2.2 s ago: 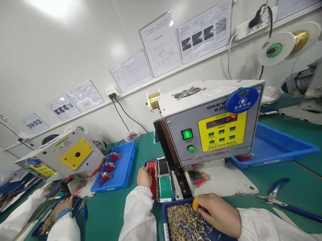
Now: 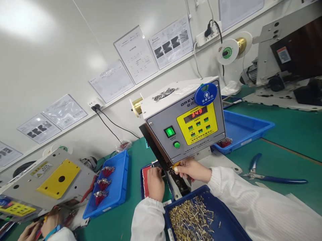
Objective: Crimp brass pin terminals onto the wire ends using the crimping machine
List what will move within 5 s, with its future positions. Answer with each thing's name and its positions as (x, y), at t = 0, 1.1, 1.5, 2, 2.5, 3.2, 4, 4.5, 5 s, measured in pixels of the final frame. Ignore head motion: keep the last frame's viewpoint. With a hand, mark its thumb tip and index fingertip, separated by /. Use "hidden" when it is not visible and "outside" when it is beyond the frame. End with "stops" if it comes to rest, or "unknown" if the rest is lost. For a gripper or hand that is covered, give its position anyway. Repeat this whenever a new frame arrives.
short red wire: (164, 175) (168, 172) stops
left hand: (158, 171)/(161, 173) (165, 174)/(168, 173) stops

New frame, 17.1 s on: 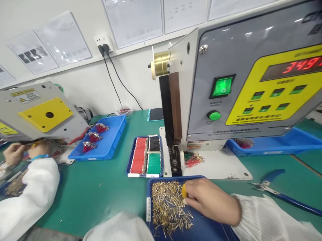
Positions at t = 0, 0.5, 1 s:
right hand: (187, 198)/(192, 201) (185, 191)/(193, 198) (184, 188)/(187, 194)

